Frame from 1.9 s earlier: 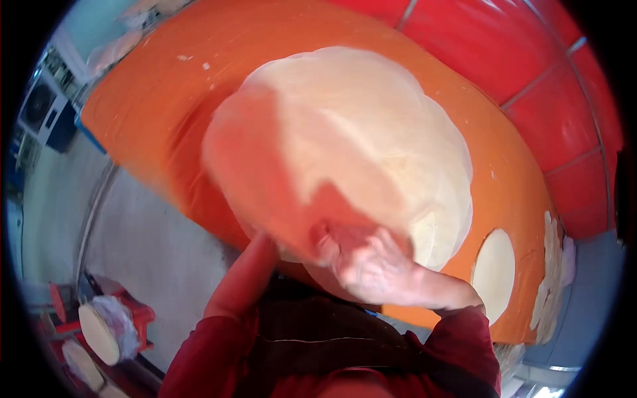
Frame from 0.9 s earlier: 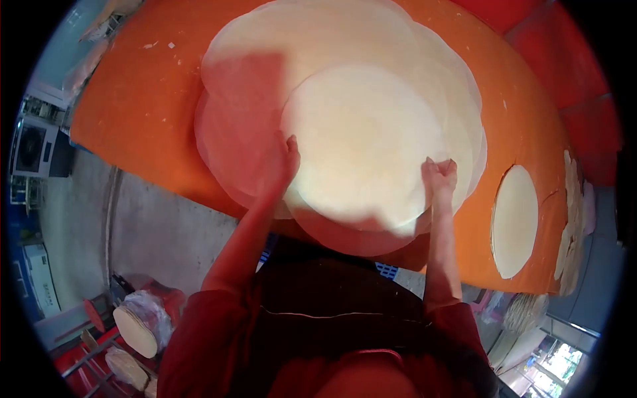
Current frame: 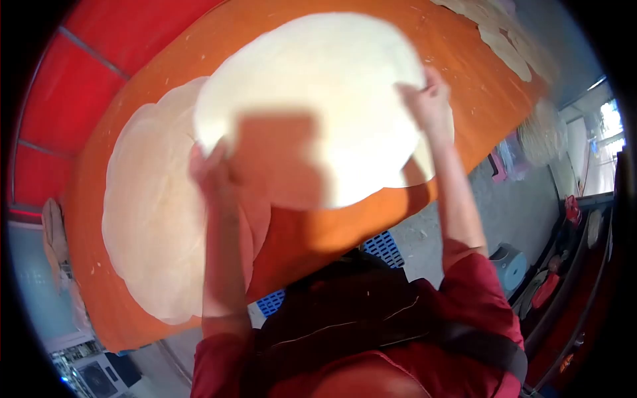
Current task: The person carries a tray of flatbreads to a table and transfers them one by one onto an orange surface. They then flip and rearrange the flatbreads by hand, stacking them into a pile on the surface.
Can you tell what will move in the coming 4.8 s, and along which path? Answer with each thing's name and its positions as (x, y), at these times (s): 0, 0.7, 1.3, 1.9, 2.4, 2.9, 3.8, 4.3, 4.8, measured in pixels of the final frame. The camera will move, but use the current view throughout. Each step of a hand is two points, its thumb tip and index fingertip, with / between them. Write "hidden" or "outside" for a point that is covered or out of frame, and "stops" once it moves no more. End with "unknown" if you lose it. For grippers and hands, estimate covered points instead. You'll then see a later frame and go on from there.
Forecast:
stack of thin round flatbreads: (311, 109) (382, 112) (329, 130) stops
stack of thin round flatbreads: hidden hidden hidden hidden (97, 228) (114, 200) (129, 187) (126, 205) (143, 225)
left hand: (219, 145)/(216, 136) (324, 139)/(307, 130) (282, 158)/(273, 153) (149, 276)/(147, 271) (131, 270)/(129, 263) (145, 232)/(143, 226) (132, 229)/(129, 219) (146, 258)/(147, 250) (157, 265)/(153, 250)
right hand: (398, 87)/(405, 73) (442, 109)/(445, 95) (447, 92)/(448, 88) (157, 241)/(150, 240) (97, 207)/(95, 208) (136, 197)/(130, 197) (142, 224)/(136, 216) (148, 219)/(140, 223) (178, 250)/(163, 246)

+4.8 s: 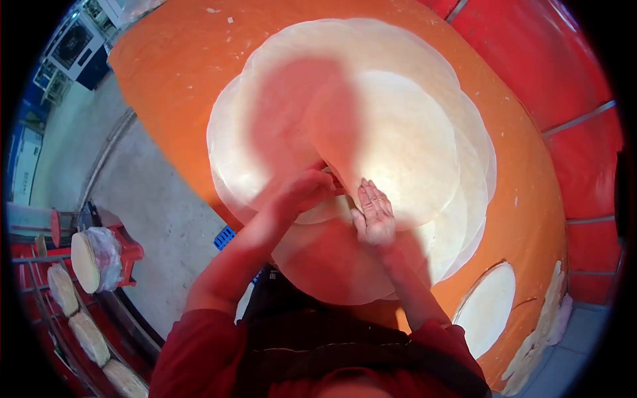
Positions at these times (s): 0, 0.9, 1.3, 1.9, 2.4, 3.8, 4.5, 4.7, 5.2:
stack of thin round flatbreads: (385, 147) (277, 110) (256, 115) (349, 14) (316, 51) (375, 33) (337, 193) (337, 195) (528, 164)
left hand: (334, 181)/(345, 161) (208, 114)/(224, 115) (217, 108)/(235, 109) (262, 66)/(260, 68) (266, 44)/(272, 45) (265, 138)/(271, 146) (250, 186)/(281, 186) (247, 188)/(285, 183) (316, 195)/(324, 195)
right hand: (361, 208)/(363, 186) (255, 160)/(254, 141) (279, 156)/(282, 153) (341, 49)/(336, 37) (280, 85)/(291, 66) (438, 49)/(441, 54) (288, 248)/(300, 230) (283, 257)/(294, 236) (573, 216)/(572, 212)

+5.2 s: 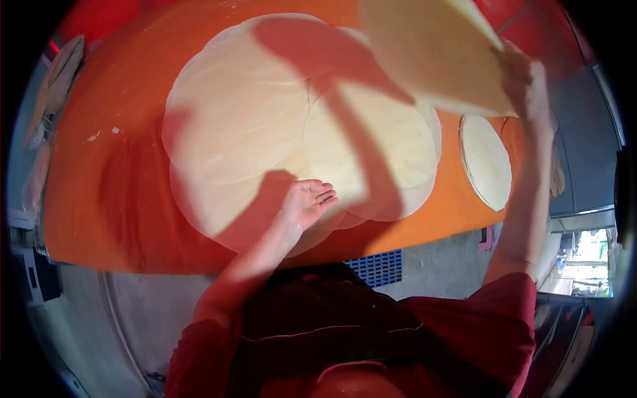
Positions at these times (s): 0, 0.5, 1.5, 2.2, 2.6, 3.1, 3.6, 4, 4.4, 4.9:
stack of thin round flatbreads: (438, 52) (384, 113) (418, 115) (350, 167) (357, 171) (367, 174) (380, 186) (385, 197) (389, 190) (498, 154)
left hand: (317, 188)/(321, 183) (318, 183)/(322, 174) (336, 169)/(340, 160) (295, 169)/(288, 166) (307, 178)/(309, 165) (310, 169)/(310, 161) (323, 176)/(313, 165) (333, 184)/(329, 171) (335, 178)/(325, 158) (478, 141)/(474, 133)
right hand: (490, 61)/(488, 58) (399, 158)/(390, 148) (500, 131)/(493, 118) (408, 176)/(423, 171) (428, 189)/(425, 181) (426, 207)/(429, 201) (447, 201)/(446, 196) (450, 207)/(448, 199) (446, 203)/(446, 196) (528, 159)/(527, 156)

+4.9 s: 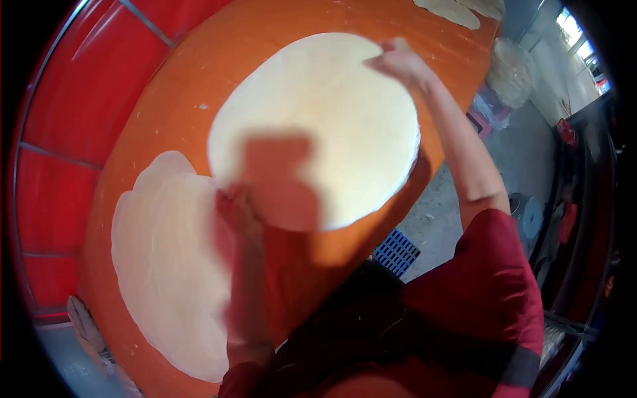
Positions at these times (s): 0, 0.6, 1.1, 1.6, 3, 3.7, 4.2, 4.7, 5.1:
stack of thin round flatbreads: (314, 131) (333, 135) (332, 136) (282, 129) stops
stack of thin round flatbreads: hidden hidden hidden hidden (138, 303) (126, 313) (148, 329) (128, 327) (115, 281)
left hand: (243, 189)/(235, 182) (277, 178)/(257, 168) (261, 186)/(243, 179) (189, 309)/(187, 308) (152, 336)/(154, 333) (163, 348)/(165, 350) (157, 353)/(161, 352) (157, 355)/(158, 351) (182, 308)/(183, 305)
right hand: (366, 70)/(366, 64) (388, 91)/(386, 79) (381, 92)/(374, 77) (205, 252)/(198, 251) (158, 304)/(149, 303) (132, 309)/(127, 311) (172, 336)/(165, 338) (118, 308)/(123, 314) (129, 279)/(120, 281)

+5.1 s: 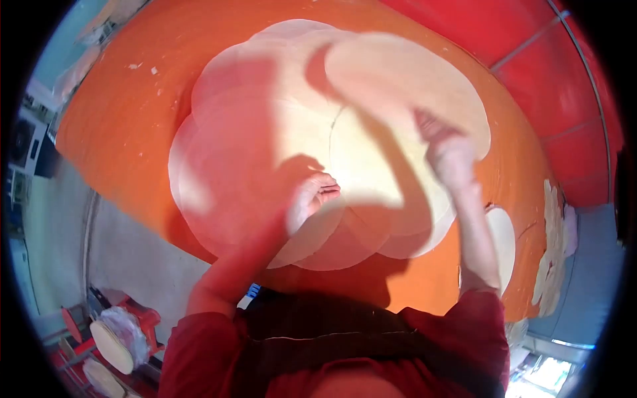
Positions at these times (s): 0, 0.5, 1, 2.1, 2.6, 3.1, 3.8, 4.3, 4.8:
stack of thin round flatbreads: (408, 95) (400, 167) (451, 116) (422, 42) (350, 164) (366, 205) (366, 202) (487, 237) (490, 269)
left hand: (332, 180)/(331, 177) (350, 194)/(361, 178) (345, 167)/(343, 151) (334, 116)/(337, 118) (294, 137)/(316, 140) (303, 184)/(296, 175) (271, 184)/(275, 186) (453, 209)/(453, 206) (476, 261)/(471, 257)
right hand: (432, 137)/(421, 114) (369, 212)/(382, 193) (496, 132)/(493, 128) (458, 74)/(458, 77) (433, 236)/(427, 224) (436, 207)/(429, 204) (416, 231)/(424, 221) (507, 270)/(516, 262) (503, 287)/(506, 281)

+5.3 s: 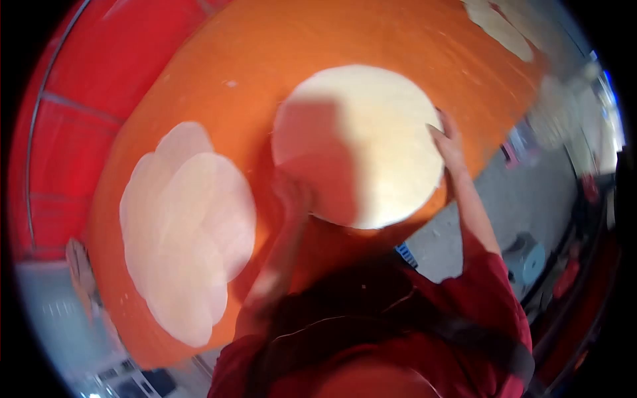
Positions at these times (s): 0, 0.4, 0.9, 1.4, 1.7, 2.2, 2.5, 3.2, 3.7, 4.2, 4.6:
stack of thin round flatbreads: (358, 146) (356, 145) (350, 127) stops
stack of thin round flatbreads: hidden (176, 300) (176, 300) (170, 305) (100, 256) (142, 211) (142, 217) (126, 214) (133, 235) (133, 230) (162, 256)
left hand: (305, 177)/(287, 168) (294, 181)/(279, 164) (189, 295)/(179, 301) (180, 348)/(178, 343) (174, 342)/(173, 336) (149, 273)/(146, 270) (152, 261)/(147, 255) (141, 270)/(139, 266) (133, 266)/(133, 262) (133, 272)/(136, 269) (177, 315)/(169, 310)
right hand: (430, 127)/(439, 110) (429, 124)/(430, 108) (392, 88)/(389, 76) (185, 316)/(180, 322) (74, 258)/(73, 253) (152, 231)/(144, 229) (157, 243)/(146, 238) (121, 218)/(121, 217) (144, 255)/(137, 253) (135, 247)/(133, 238) (173, 274)/(173, 273)

